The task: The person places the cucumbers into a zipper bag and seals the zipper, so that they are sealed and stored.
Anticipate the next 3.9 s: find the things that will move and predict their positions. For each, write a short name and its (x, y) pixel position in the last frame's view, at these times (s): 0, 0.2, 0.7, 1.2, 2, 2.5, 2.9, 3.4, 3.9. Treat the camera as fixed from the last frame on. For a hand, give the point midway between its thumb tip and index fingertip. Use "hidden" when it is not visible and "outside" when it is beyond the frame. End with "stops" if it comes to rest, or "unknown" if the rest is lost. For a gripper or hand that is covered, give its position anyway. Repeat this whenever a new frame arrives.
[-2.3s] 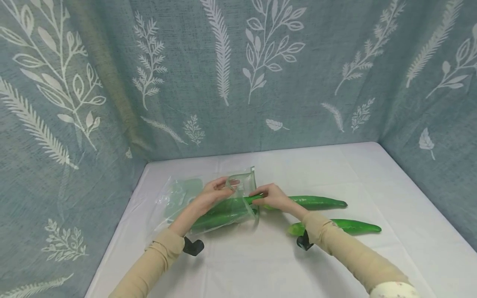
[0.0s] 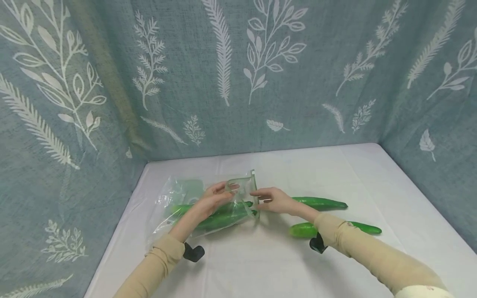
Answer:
right hand: (244, 198) (251, 197) (274, 193) (301, 190) (325, 188) (327, 192) (323, 200) stops

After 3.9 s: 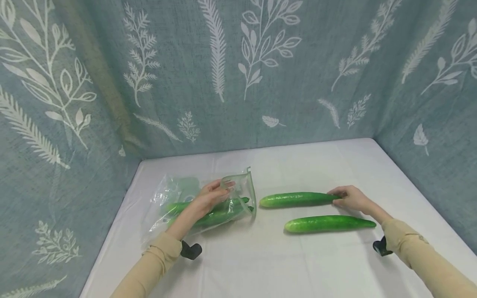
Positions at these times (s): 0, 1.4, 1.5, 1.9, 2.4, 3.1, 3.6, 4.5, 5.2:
green cucumber: (300, 199) (305, 185) (304, 183) (302, 176) (294, 175) (288, 171) (278, 180) (258, 186) (246, 189)
right hand: (318, 198) (324, 179) (324, 178) (322, 171) (313, 170) (309, 167) (296, 174) (276, 180) (263, 184)

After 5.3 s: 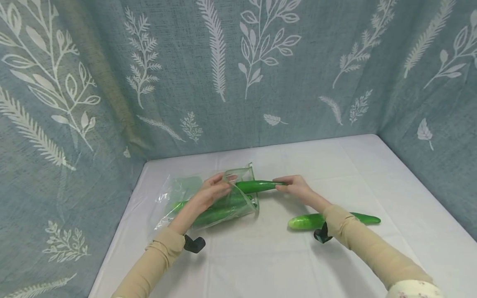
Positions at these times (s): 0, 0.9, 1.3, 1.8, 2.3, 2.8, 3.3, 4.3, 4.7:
green cucumber: (247, 187) (232, 190) (227, 192) (220, 191) (217, 191) stops
right hand: (265, 183) (249, 189) (243, 190) (237, 189) (234, 192) (237, 191) (267, 192) (331, 197) (343, 206)

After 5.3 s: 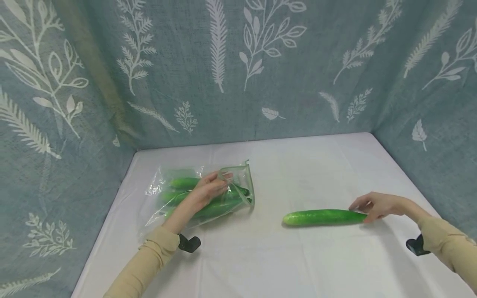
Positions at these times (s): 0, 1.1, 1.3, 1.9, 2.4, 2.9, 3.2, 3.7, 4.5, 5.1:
green cucumber: (327, 217) (326, 210) (325, 209) (320, 202) (312, 187) (302, 176) (298, 171) (285, 170) (269, 175) (254, 177)
right hand: (344, 216) (340, 200) (340, 199) (337, 192) (331, 181) (320, 171) (317, 166) (302, 166) (286, 170) (271, 173)

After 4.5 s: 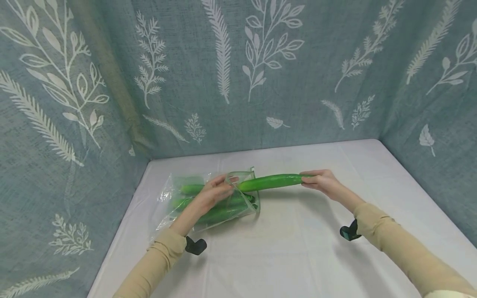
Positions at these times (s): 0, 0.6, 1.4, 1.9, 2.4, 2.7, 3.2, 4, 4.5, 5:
green cucumber: (274, 180) (259, 182) (237, 182) (231, 182) (225, 182) (222, 183) (219, 184) stops
left hand: (221, 179) (222, 178) (223, 177) (226, 177) (226, 178) (226, 179) (226, 180) (236, 175) (241, 165) (251, 168)
right hand: (291, 176) (277, 178) (252, 185) (243, 185) (237, 184) (234, 184) (236, 184) (265, 207) (258, 233) (246, 238)

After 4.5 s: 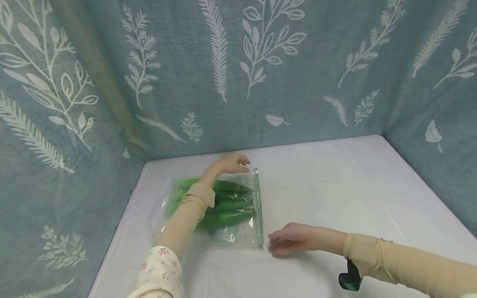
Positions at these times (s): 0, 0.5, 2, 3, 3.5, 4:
clear zipper bag: (212, 210) (210, 211) (261, 189) (277, 176) (285, 179) (285, 180)
green cucumber: (215, 220) (215, 220) (280, 200) hidden hidden hidden
green cucumber: (214, 206) (214, 206) (260, 202) hidden hidden hidden
green cucumber: (215, 197) (215, 197) (247, 197) hidden hidden hidden
green cucumber: (218, 186) (218, 186) (240, 184) hidden hidden hidden
left hand: (240, 166) (250, 168) (217, 129) (212, 128) (224, 130) (224, 133)
right hand: (259, 237) (246, 242) (304, 149) (336, 120) (236, 132) (230, 135)

